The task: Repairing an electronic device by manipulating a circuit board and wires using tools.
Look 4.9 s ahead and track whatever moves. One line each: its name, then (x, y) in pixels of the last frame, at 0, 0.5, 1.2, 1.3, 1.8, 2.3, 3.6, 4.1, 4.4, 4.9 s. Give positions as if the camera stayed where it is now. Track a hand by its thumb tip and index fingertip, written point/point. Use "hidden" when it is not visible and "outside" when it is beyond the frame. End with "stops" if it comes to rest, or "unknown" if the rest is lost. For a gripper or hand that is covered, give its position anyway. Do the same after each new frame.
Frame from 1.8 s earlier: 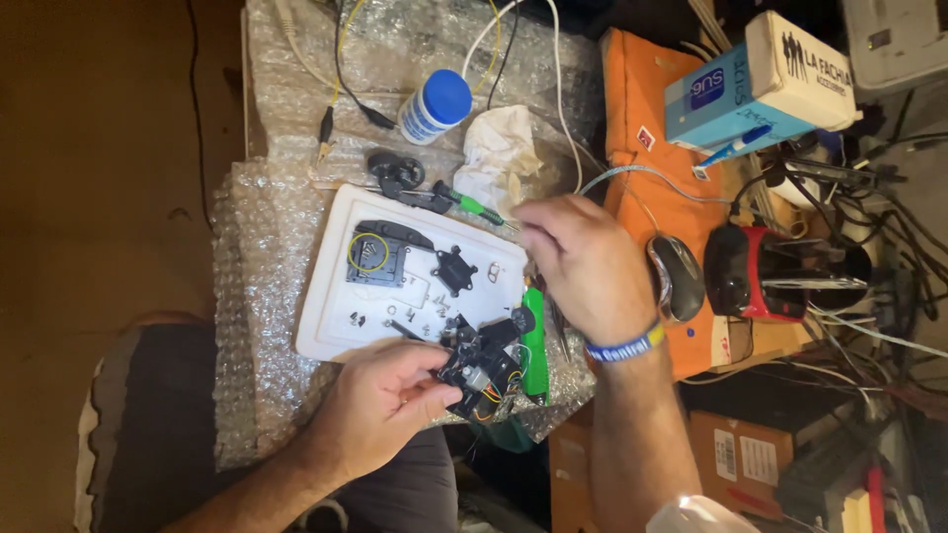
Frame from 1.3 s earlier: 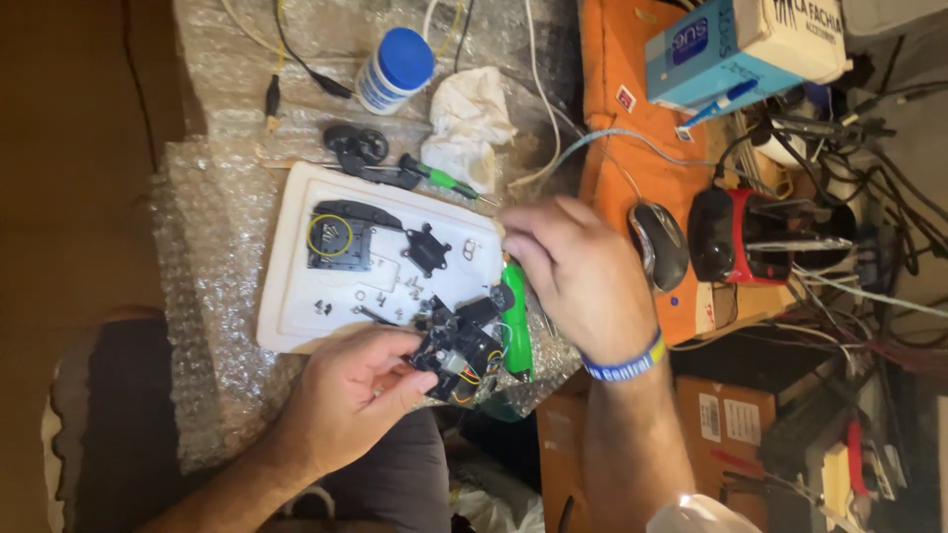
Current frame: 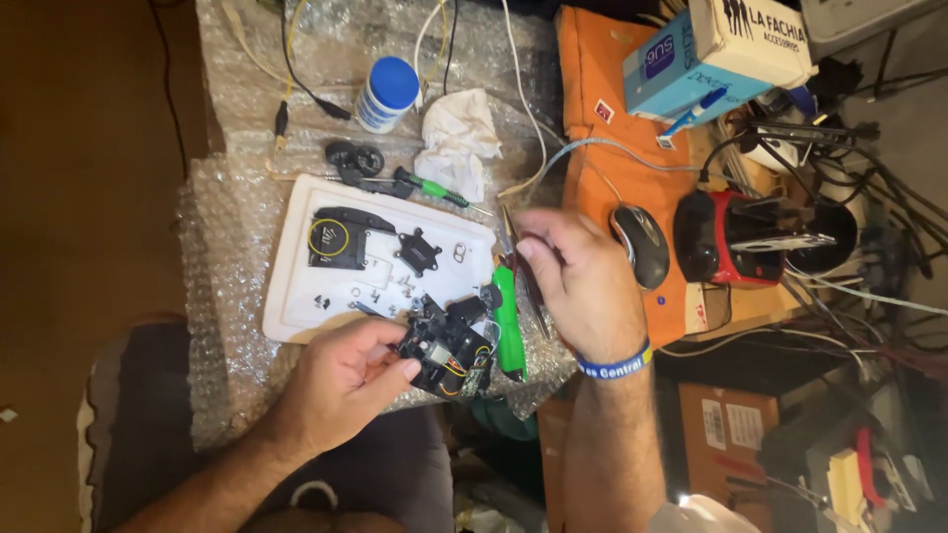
small black toy wheel: (369, 158) (369, 158) (369, 158) (369, 158) (397, 191) (438, 239) (478, 309) (466, 316) (471, 311) (475, 319)
right hand: (524, 242)/(520, 217) (508, 262)/(501, 241) (430, 176)/(419, 168) (415, 172)/(406, 166) (368, 166)/(368, 148) (450, 250)/(450, 228) (488, 323)/(487, 294) (477, 326)/(480, 303) (480, 326)/(478, 293) (482, 321)/(466, 304)

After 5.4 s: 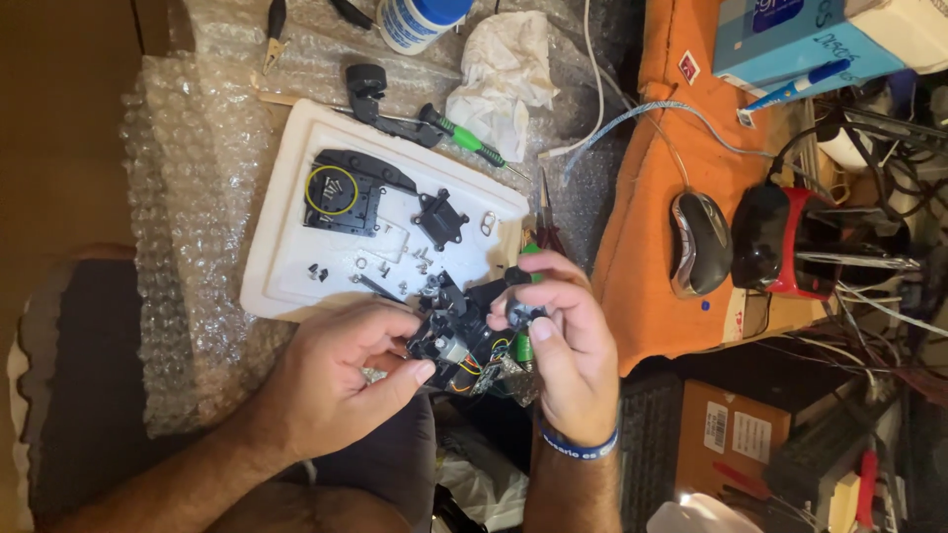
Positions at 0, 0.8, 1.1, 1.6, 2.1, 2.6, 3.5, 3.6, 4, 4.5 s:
black toy car chassis with motor and wires: (461, 346) (461, 346) (455, 347) (445, 343) (445, 346) (442, 342) (455, 344) (455, 347) (457, 355) (460, 355)
small black toy wheel: (523, 314) (524, 312) (507, 313) (478, 303) (472, 309) (474, 312) (482, 252) (492, 244) stops
left hand: (425, 365)/(424, 339) (425, 368)/(424, 340) (423, 366)/(427, 338) (423, 365)/(416, 334) (422, 362)/(417, 335) (429, 367)/(419, 334) (419, 370)/(422, 334) (419, 370)/(421, 339) (424, 371)/(420, 339) (421, 334)/(406, 351)
right hand: (538, 320)/(520, 301) (516, 336)/(539, 305) (494, 341)/(520, 307) (472, 323)/(496, 304) (462, 329)/(487, 306) (464, 329)/(491, 314) (498, 270)/(499, 245) (491, 313)/(478, 290) (458, 322)/(453, 306) (458, 320)/(452, 305)

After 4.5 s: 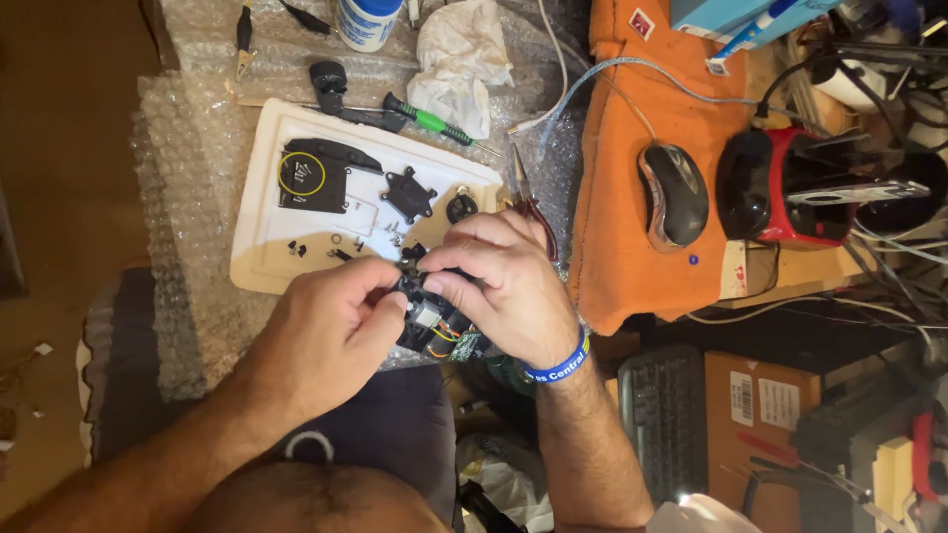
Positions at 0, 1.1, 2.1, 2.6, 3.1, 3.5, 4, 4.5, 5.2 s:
black toy car chassis with motor and wires: (434, 315) (439, 323) (442, 316) (440, 316) (443, 316) (438, 318) (438, 309) (429, 302) (426, 297)
red-handled needle-nose pliers: (527, 201) (527, 201) (527, 201) (527, 201) (534, 210) (534, 210) (545, 204) (531, 269) (522, 227)
left hand: (397, 298)/(385, 315) (395, 308)/(397, 314) (394, 309)/(392, 319) (396, 309)/(390, 323) (401, 309)/(398, 311) (397, 311)/(394, 313) (389, 314)/(394, 313) (390, 314)/(397, 306) (416, 314)/(398, 307)
right hand: (427, 281)/(423, 270) (426, 284)/(435, 281) (534, 298)/(530, 275) (558, 331)/(566, 293) (552, 246)/(555, 227) (552, 239)/(557, 220) (569, 229)/(562, 220) (527, 289)/(551, 308) (527, 257)/(566, 229)

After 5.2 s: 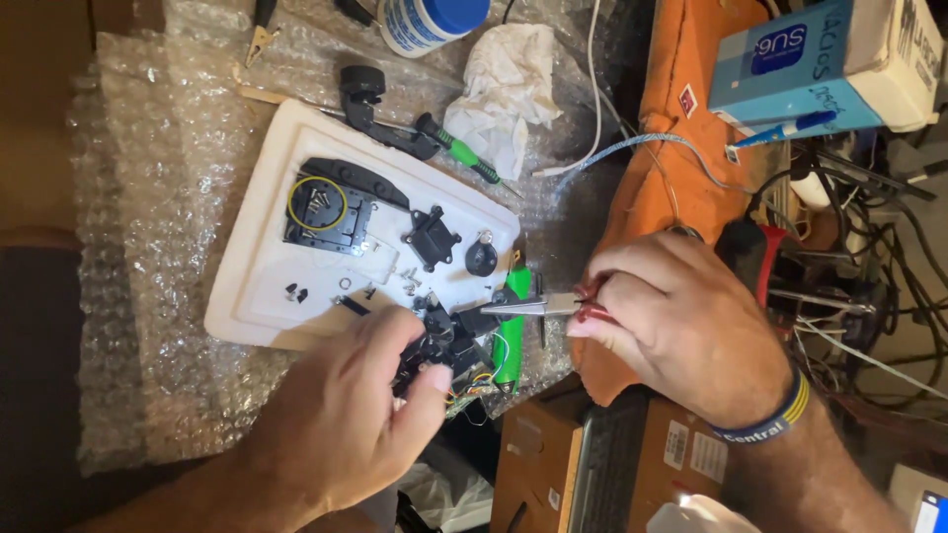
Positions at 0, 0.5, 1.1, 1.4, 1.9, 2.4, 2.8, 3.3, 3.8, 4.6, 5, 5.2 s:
black toy car chassis with motor and wires: (446, 355) (449, 352) (461, 353) (463, 357) (465, 359) (468, 363) (468, 362) (468, 362) (469, 362) stops
red-handled needle-nose pliers: (573, 303) (570, 318) (556, 298) (559, 316) (540, 312) (541, 316) (543, 310) (539, 315) (541, 320) (540, 319) (539, 336) (539, 352)
left hand: (435, 376)/(411, 362) (439, 372)/(411, 356) (447, 366)/(417, 357) (450, 367)/(418, 360) (454, 370)/(426, 364) (454, 372)/(426, 362) (453, 374)/(425, 365) (452, 370)/(426, 363) (458, 371)/(429, 363) (461, 371)/(431, 364) stops
right hand: (565, 330)/(610, 308) (559, 339)/(599, 312) (579, 306)/(576, 296) (572, 312)/(592, 306) (570, 317)/(561, 308) (565, 336)/(548, 289) (568, 337)/(554, 292) (557, 342)/(560, 306) (554, 362)/(576, 315) (559, 357)/(579, 314) (546, 365)/(589, 341) (546, 382)/(598, 374)

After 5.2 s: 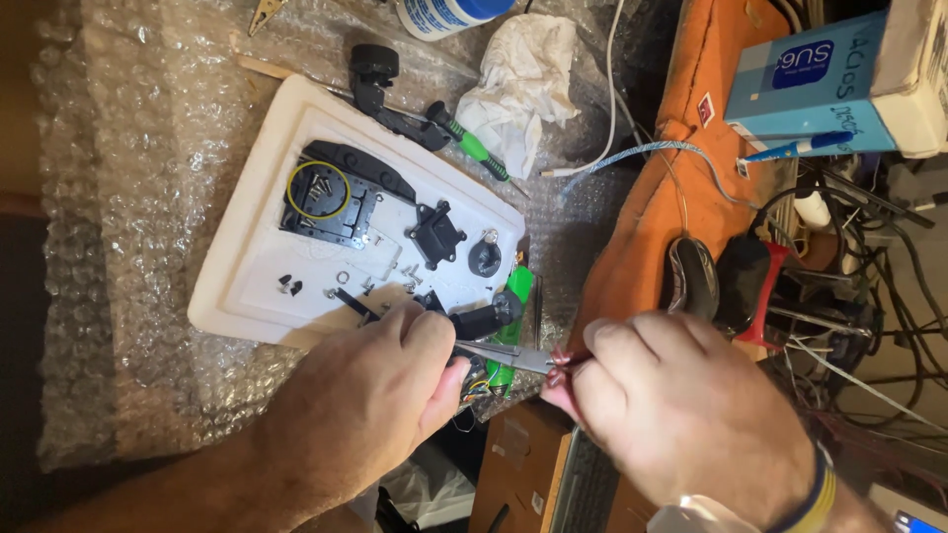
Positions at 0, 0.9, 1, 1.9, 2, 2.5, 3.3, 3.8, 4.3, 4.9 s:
black toy car chassis with motor and wires: (470, 372) (465, 361) (465, 360) (467, 377) (467, 377) (471, 381) (467, 377) (462, 395) stops
red-handled needle-nose pliers: (550, 363) (551, 415) (548, 423) (535, 442) (535, 442) (540, 439) (557, 432) (494, 480) (551, 441) (529, 454)
left hand: (462, 366)/(428, 366) (472, 398)/(424, 368) (472, 402)/(425, 368) (485, 415)/(439, 390) (486, 415)/(439, 392) (492, 414)/(443, 395) (468, 411)/(418, 379) (459, 432)/(425, 392) (465, 429)/(417, 397) (471, 438)/(421, 403)
right hand: (548, 391)/(602, 386) (569, 457)/(555, 477) (570, 454)/(554, 488) (566, 464)/(552, 508) (567, 463)/(556, 510) (574, 447)/(572, 510) (577, 462)/(568, 505) (504, 523)/(486, 528) (570, 472)/(547, 505) (552, 466)/(540, 518)

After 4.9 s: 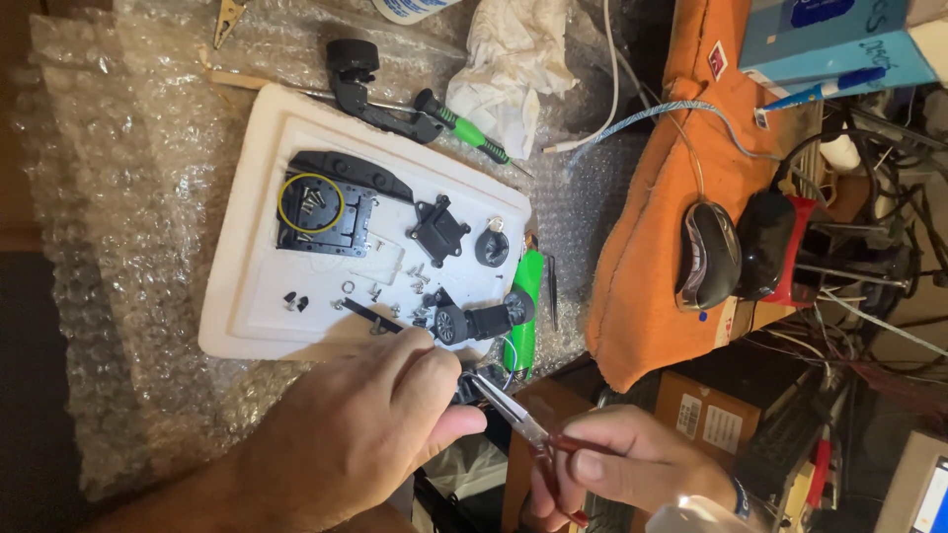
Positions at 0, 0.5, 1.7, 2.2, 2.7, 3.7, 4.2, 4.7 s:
red-handled needle-nose pliers: (545, 443) (557, 436) (511, 451) (639, 359) (554, 310) (522, 291) (517, 295) (515, 296)
left hand: (486, 429)/(431, 400) (482, 423)/(444, 394) (478, 405)/(429, 394) (474, 418)/(425, 393) (470, 413)/(427, 398) (474, 409)/(425, 390) (474, 406)/(424, 386) (475, 401)/(423, 387)
right hand: (569, 454)/(562, 505) (587, 455)/(582, 501) (511, 472)/(497, 481) (616, 411)/(659, 379) (581, 314)/(589, 300) (545, 268)/(520, 254) (540, 278)/(543, 262) (539, 318)/(536, 264)

